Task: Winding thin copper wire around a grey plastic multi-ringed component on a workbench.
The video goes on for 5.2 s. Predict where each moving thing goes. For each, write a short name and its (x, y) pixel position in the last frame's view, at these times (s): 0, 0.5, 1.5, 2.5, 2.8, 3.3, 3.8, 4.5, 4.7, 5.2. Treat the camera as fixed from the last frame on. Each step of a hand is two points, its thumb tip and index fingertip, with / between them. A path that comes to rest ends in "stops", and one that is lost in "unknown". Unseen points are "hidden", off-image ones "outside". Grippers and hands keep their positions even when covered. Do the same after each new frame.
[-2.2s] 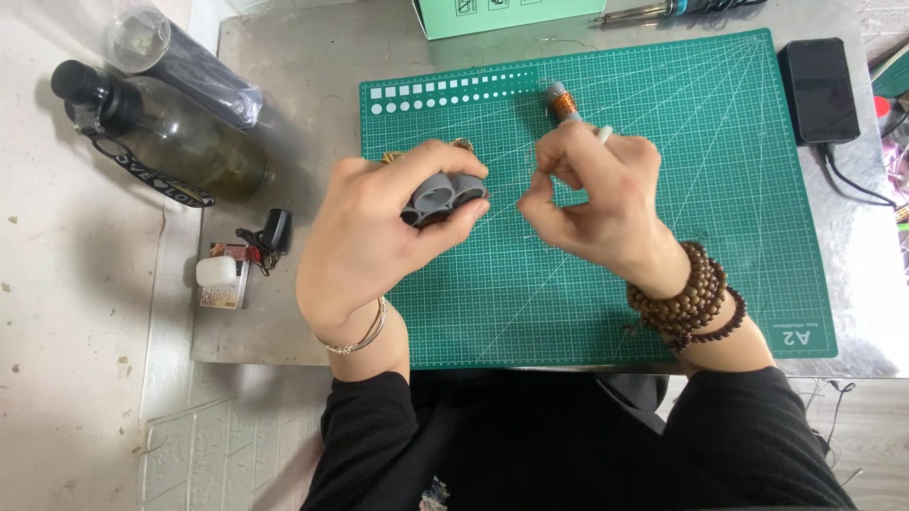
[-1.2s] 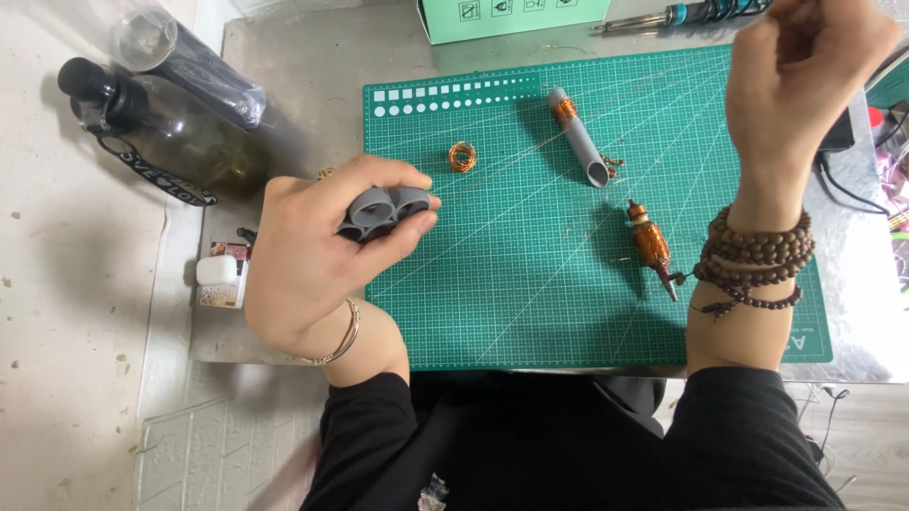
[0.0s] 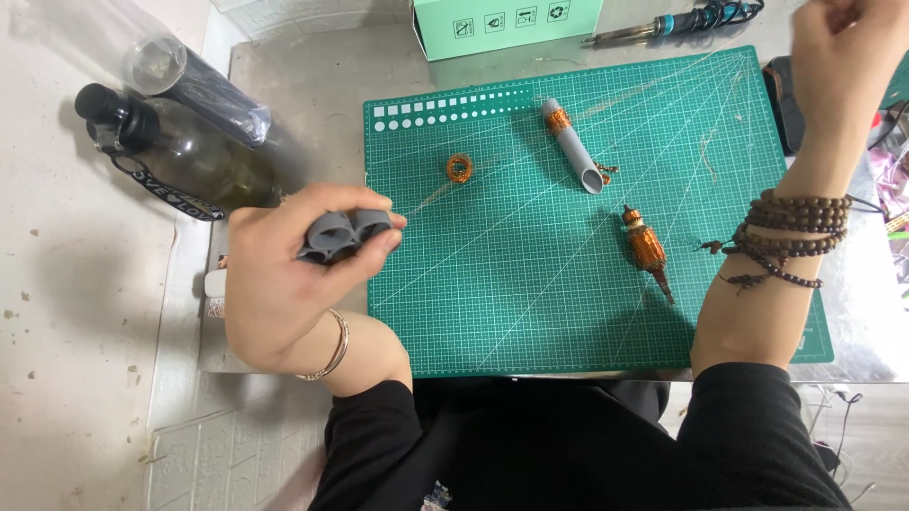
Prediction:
grey plastic multi-ring component: (345, 236) (343, 207) (434, 193) (524, 169) (516, 123) (463, 156) (487, 218) (464, 121) (496, 173) (510, 171)
thin copper wire: (611, 104) (496, 195) (562, 167) (554, 116) (533, 167) (524, 162) (528, 148) (518, 162) (543, 162) (554, 182)
left hand: (394, 223)/(381, 204) (403, 191)/(380, 168) (494, 184)/(480, 158) (522, 157)/(533, 99) (504, 132)/(473, 107) (468, 159)/(468, 114) (487, 215)/(475, 185) (466, 132)/(455, 101) (504, 173)/(514, 131) (486, 186)/(470, 152)
right hand: outside/(818, 16) (629, 321)/(703, 309) outside (576, 112)/(564, 119) (530, 154)/(525, 169) (542, 166)/(535, 159) (544, 143)/(536, 141) (525, 177)/(525, 168) (550, 163)/(552, 147) (543, 161)/(543, 176)

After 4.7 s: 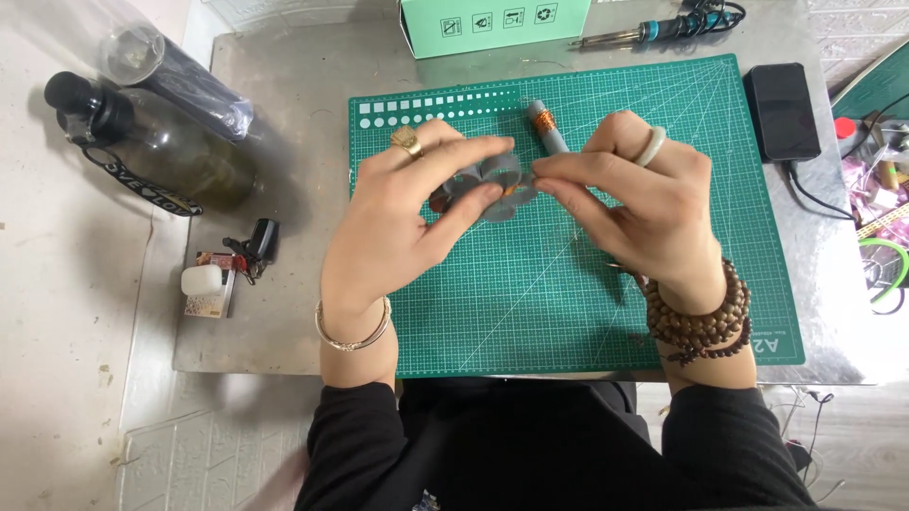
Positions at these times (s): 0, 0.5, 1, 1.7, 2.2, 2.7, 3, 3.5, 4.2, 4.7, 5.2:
grey plastic multi-ring component: (486, 187) (500, 188) (487, 135) (456, 141) (465, 143) (482, 153) (485, 155) (482, 165) (484, 171) stops
thin copper wire: (531, 177) (542, 196) (511, 176) (525, 155) (529, 177) (522, 233) (519, 249) (488, 260) (498, 265) (487, 267) (496, 258)
left hand: (494, 187)/(504, 147) (477, 203)/(462, 170) (478, 162)/(435, 144) (443, 172)/(390, 141) (451, 172)/(403, 141) (470, 168)/(440, 137) (472, 170)/(444, 136) (470, 168)/(450, 145) (475, 172)/(455, 154) stops
right hand: (538, 178)/(540, 164) (531, 176)/(532, 190) (515, 222)/(494, 189) (536, 176)/(532, 157) (554, 183)/(544, 184) (547, 223)/(534, 238) (546, 248)/(533, 254) (524, 266)/(499, 267) (519, 271)/(509, 271) (519, 269)/(501, 275) (516, 267)/(506, 264)

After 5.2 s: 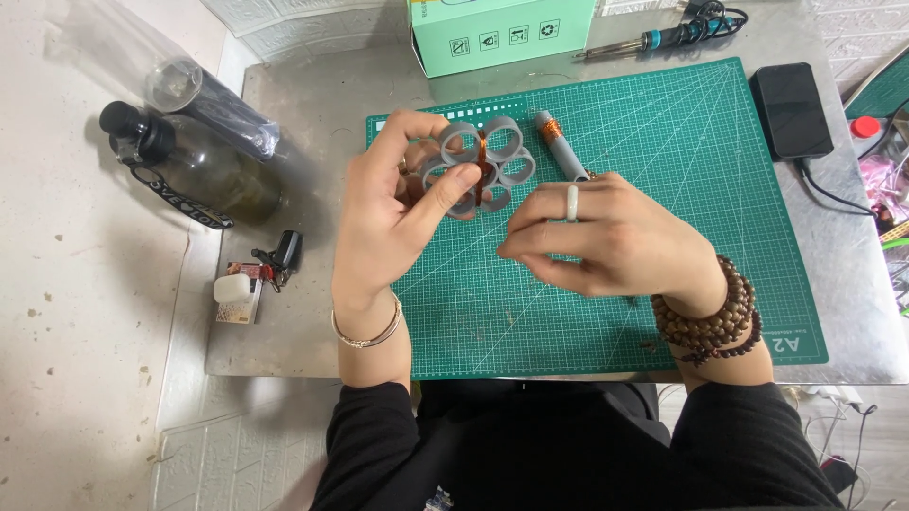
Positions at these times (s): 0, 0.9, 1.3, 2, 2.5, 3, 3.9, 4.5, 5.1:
grey plastic multi-ring component: (479, 168) (410, 130) (421, 141) (458, 153) (480, 166) (482, 168) (392, 175) (436, 161) (468, 163)
thin copper wire: (497, 248) (491, 194) (483, 201) (486, 195) (491, 206) (504, 199) (479, 182) (470, 201) (497, 187)
left hand: (470, 166)/(455, 149) (401, 145)/(364, 118) (411, 169)/(372, 147) (445, 177)/(407, 151) (472, 189)/(432, 157) (474, 195)/(432, 159) (383, 204)/(332, 180) (423, 184)/(384, 161) (464, 165)/(469, 129)
right hand: (515, 256)/(507, 254) (504, 189)/(507, 206) (484, 191)/(499, 210) (499, 194)/(479, 178) (497, 204)/(495, 202) (498, 193)/(504, 212) (493, 184)/(499, 197) (462, 220)/(450, 181) (509, 186)/(499, 181)

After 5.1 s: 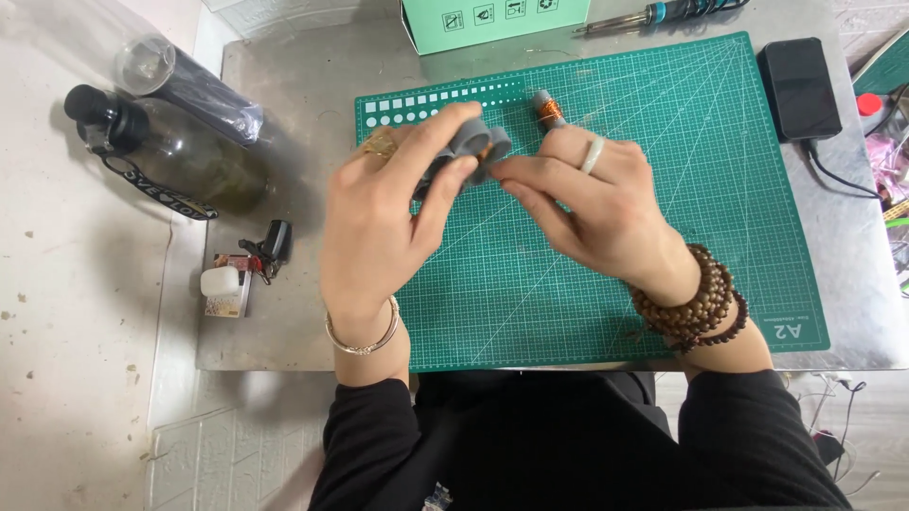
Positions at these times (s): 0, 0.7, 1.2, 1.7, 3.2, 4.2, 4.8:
grey plastic multi-ring component: (467, 153) (475, 200) (441, 165) (467, 141) (452, 148) (418, 143) (447, 136)
thin copper wire: (498, 179) (504, 181) (532, 171) (515, 170) (527, 164) (578, 112) (486, 156)
left hand: (463, 155)/(468, 116) (455, 188)/(488, 165) (470, 180)/(459, 127) (492, 165)/(489, 168) (477, 174)/(488, 171) (438, 165)/(440, 171) (475, 167)/(478, 163)
right hand: (512, 177)/(501, 171) (521, 175)/(512, 177) (557, 166)/(544, 169) (526, 184)/(524, 157) (566, 142)/(564, 138) (620, 95)/(626, 89) (504, 172)/(485, 145)

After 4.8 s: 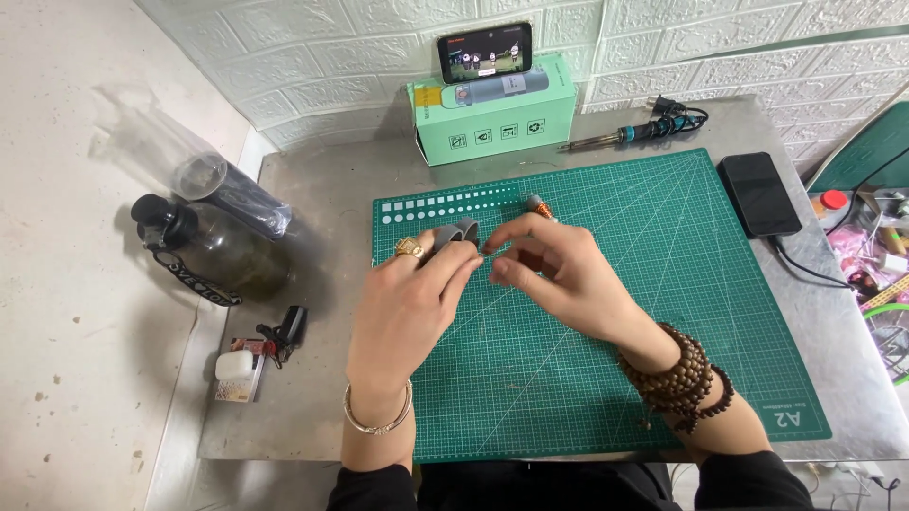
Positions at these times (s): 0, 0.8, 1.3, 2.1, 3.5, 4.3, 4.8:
grey plastic multi-ring component: (453, 238) (467, 248) (467, 248) (467, 275) (457, 264) (455, 249) (455, 247)
thin copper wire: (486, 255) (498, 279) (491, 284) (528, 257) (494, 271) (497, 269) (485, 287)
left hand: (477, 264)/(479, 260) (481, 275)/(484, 278) (479, 271)/(484, 274) (478, 284)/(487, 249) (440, 263)/(443, 216) (458, 246)/(442, 217) (442, 239)/(424, 218)
right hand: (501, 268)/(484, 247) (499, 279)/(503, 277) (506, 268)/(504, 265) (545, 234)/(545, 240) (501, 279)/(495, 274) (499, 267)/(501, 265) (488, 284)/(487, 288)

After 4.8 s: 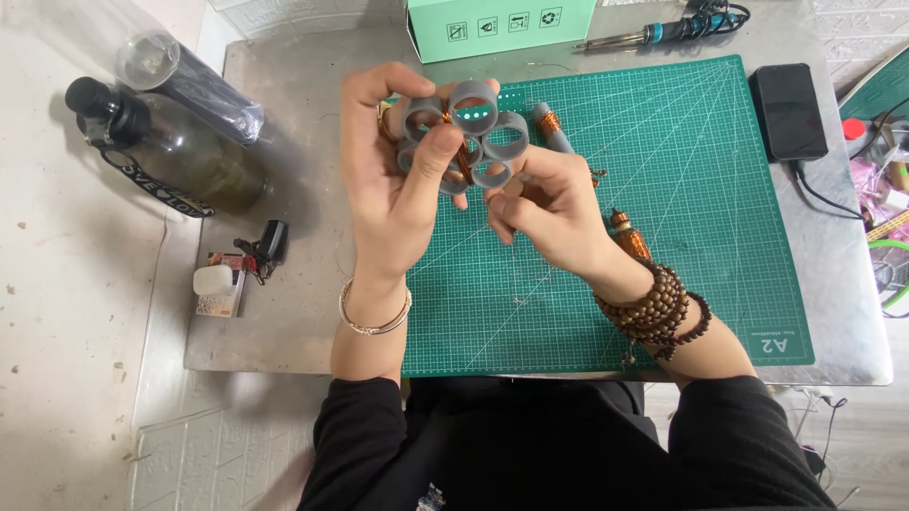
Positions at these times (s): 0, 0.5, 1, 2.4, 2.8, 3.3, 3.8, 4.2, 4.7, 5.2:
grey plastic multi-ring component: (462, 138) (452, 124) (449, 118) (485, 159) (483, 156) (490, 155) (488, 160) (464, 188) (459, 204) (449, 175)
thin copper wire: (490, 197) (482, 190) (482, 188) (515, 167) (512, 170) (509, 187) (507, 178) (527, 166) (537, 186) (529, 174)
left hand: (446, 126)/(423, 97) (436, 107)/(412, 95) (437, 109)/(410, 96) (500, 171)/(505, 127) (498, 173)/(495, 124) (501, 176)/(505, 131) (490, 176)/(495, 137) (477, 188)/(481, 149) (465, 205)/(474, 162) (462, 178)/(460, 134)
right hand: (493, 194)/(492, 198) (485, 191)/(491, 196) (486, 186)/(492, 191) (523, 164)/(524, 172) (519, 166)/(523, 170) (523, 177)/(521, 173) (530, 155)/(542, 155) (534, 160)/(539, 167) (544, 183)/(543, 188) (535, 170)/(533, 171)

